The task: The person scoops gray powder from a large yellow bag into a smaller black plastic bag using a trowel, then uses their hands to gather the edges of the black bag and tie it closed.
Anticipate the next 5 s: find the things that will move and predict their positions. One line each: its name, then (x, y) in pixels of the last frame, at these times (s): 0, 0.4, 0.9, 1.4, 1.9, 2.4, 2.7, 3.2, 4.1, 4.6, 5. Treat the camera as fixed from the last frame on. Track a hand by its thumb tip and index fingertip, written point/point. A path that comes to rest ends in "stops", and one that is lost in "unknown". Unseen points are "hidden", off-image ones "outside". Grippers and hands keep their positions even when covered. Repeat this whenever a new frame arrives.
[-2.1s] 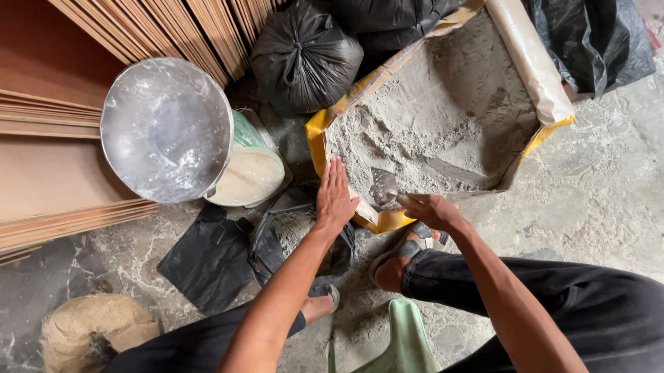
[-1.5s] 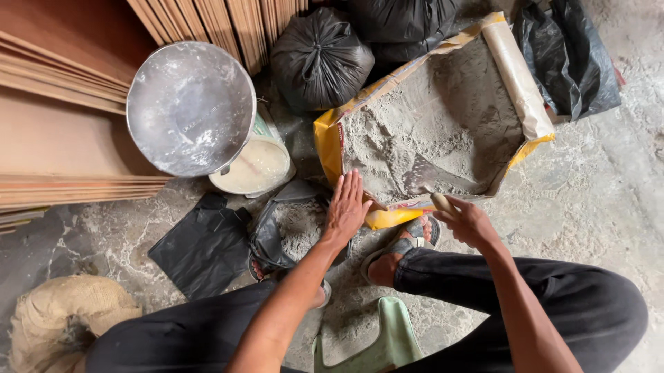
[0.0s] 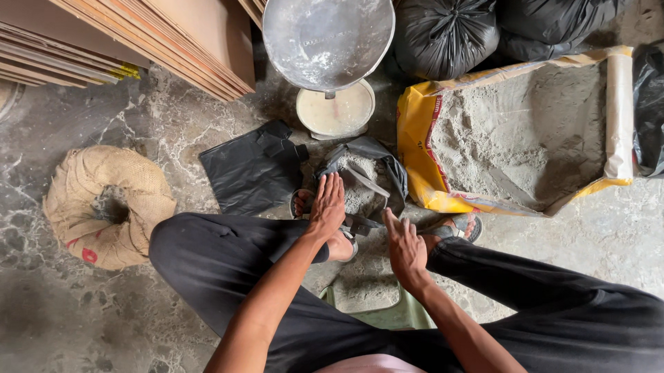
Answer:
metal trowel with wooden handle: (380, 194) (378, 199) (386, 187) (381, 209) (387, 196) (389, 193) (410, 203) (519, 211) (481, 180) (509, 174) (469, 198)
left hand: (341, 201)/(340, 179) (339, 199)/(339, 177) (342, 199)/(342, 179) (342, 199)/(342, 177) (346, 203)/(347, 181) (349, 200)/(350, 179) (360, 189)/(363, 162) (454, 153)/(460, 133) (437, 171)/(439, 141) (423, 187)/(423, 159) (359, 196)/(358, 174)
right hand: (399, 241)/(389, 212) (397, 247)/(385, 220) (405, 228)/(396, 201) (404, 253)/(389, 225) (404, 240)/(395, 213) (404, 233)/(395, 207) (419, 257)/(411, 218) (528, 256)/(529, 236) (499, 210)/(498, 197) (527, 216)/(528, 196) (496, 245)/(493, 218)

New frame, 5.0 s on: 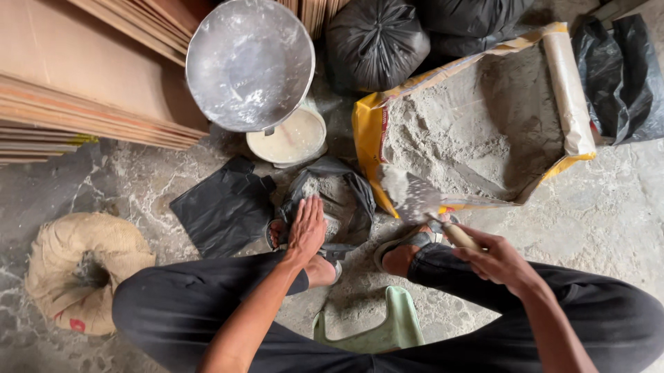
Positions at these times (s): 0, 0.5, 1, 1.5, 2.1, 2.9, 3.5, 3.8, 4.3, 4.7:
metal trowel with wooden handle: (425, 208) (357, 217) (424, 216) (479, 174) (438, 171) (440, 205) (354, 220) (355, 225) (445, 193) (457, 180)
left hand: (327, 220)/(321, 199) (310, 221)/(305, 199) (347, 184)/(348, 162) (412, 163)/(400, 135) (403, 169)/(389, 140) (372, 213)/(361, 184) (319, 232)/(311, 216) (316, 231)/(311, 214) (356, 186)/(356, 170) (404, 160)/(398, 136)
right hand: (457, 253)/(454, 224) (379, 253)/(365, 234) (446, 267)/(448, 241) (476, 208)/(485, 192) (434, 199)/(444, 190) (447, 251)/(452, 238) (372, 257)/(367, 238) (369, 272)/(358, 241) (442, 252)/(454, 246) (471, 215)/(481, 209)

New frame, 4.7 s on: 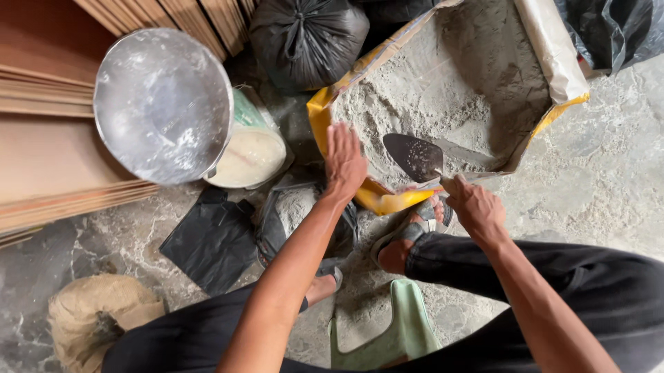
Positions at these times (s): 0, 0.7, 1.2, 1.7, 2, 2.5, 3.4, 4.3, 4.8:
metal trowel with wooden handle: (426, 166) (390, 160) (403, 157) (417, 203) (349, 233) (332, 235) (375, 170) (375, 177) (375, 177)
small black plastic bag of gray powder: (299, 216) (299, 216) (299, 216) (299, 216) (299, 216) (299, 216) (299, 216) (285, 232) (277, 240)
left hand: (365, 157)/(353, 132) (356, 167)/(336, 134) (360, 172)/(342, 144) (348, 239)/(334, 213) (299, 252)/(284, 234) (297, 252)/(282, 235) (346, 233)/(340, 210) (287, 240)/(283, 240) (287, 266)/(259, 230)
right hand: (449, 202)/(458, 192) (405, 189)/(412, 184) (412, 193)/(423, 184) (432, 255)/(447, 239) (378, 266)/(382, 250) (366, 279)/(355, 247) (386, 216)/(388, 185) (301, 233)/(313, 224) (274, 241)/(282, 237)

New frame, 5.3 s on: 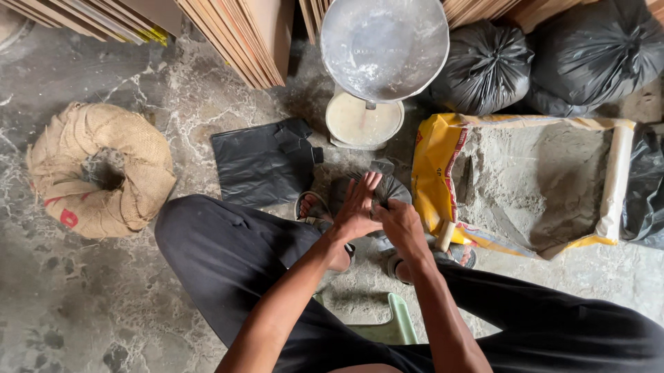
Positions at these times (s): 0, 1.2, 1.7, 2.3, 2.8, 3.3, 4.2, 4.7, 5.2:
small black plastic bag of gray powder: (371, 199) outside (382, 21) (389, 34) (387, 40) (390, 34) stops
left hand: (386, 220)/(381, 175) (416, 6)/outside outside (398, 13)/outside (420, 30)/outside (398, 61)/outside (346, 210)/(336, 170) (347, 212)/(340, 176) (395, 89)/(359, 10)
right hand: (378, 207)/(378, 213) outside outside outside outside (430, 28)/(450, 8) (401, 231)/(430, 190) (400, 237)/(430, 198) (414, 41)/(457, 20)

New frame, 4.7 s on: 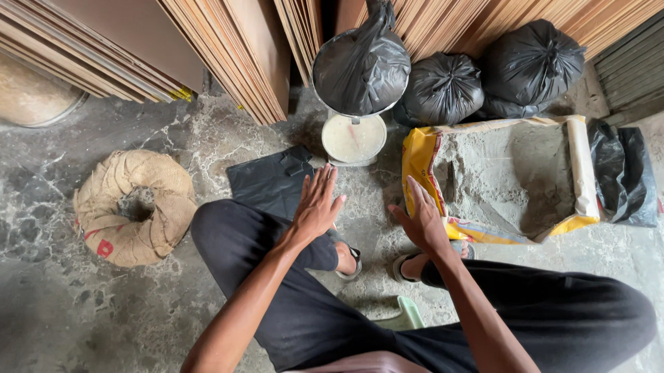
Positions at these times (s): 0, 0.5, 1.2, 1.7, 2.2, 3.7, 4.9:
small black plastic bag of gray powder: (363, 68) (363, 68) (347, 54) (348, 62) (354, 166) (368, 200) (375, 195)
left hand: (344, 197)/(335, 169) (368, 96)/(335, 47) (359, 78)/(343, 26) (354, 96)/(341, 30) (367, 188)/(348, 147) (328, 180)/(332, 195) (363, 209)/(359, 174)
right hand: (389, 208)/(409, 177) (375, 61)/(404, 45) (358, 6)/(347, 15) (373, 8)/(362, 31) (370, 147)/(365, 161) (423, 216)/(419, 220) (399, 222)/(411, 194)

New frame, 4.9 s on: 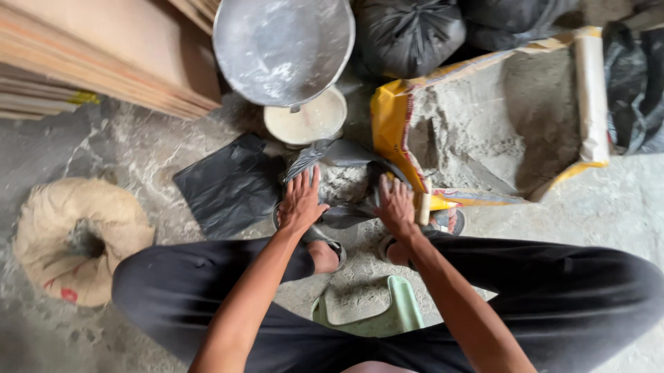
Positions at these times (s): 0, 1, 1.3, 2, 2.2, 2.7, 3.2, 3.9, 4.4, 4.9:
metal trowel with wooden handle: (428, 166) (491, 153) (487, 109) (469, 159) (456, 159) (422, 138) (426, 143) (424, 134) (412, 142) (430, 134)
left hand: (329, 208)/(316, 168) (428, 148)/(428, 130) (427, 141)/(422, 116) (411, 147)/(409, 117) (411, 148)/(408, 117) (408, 147)/(406, 120) stops
right hand: (375, 211)/(384, 175) (465, 178)/(473, 184) (462, 145)/(471, 145) (470, 194)/(472, 186) (465, 182)/(461, 178) (415, 161)/(410, 170) (419, 169)/(412, 172) (425, 159)/(420, 164) (411, 164)/(403, 163) (438, 170)/(427, 174)

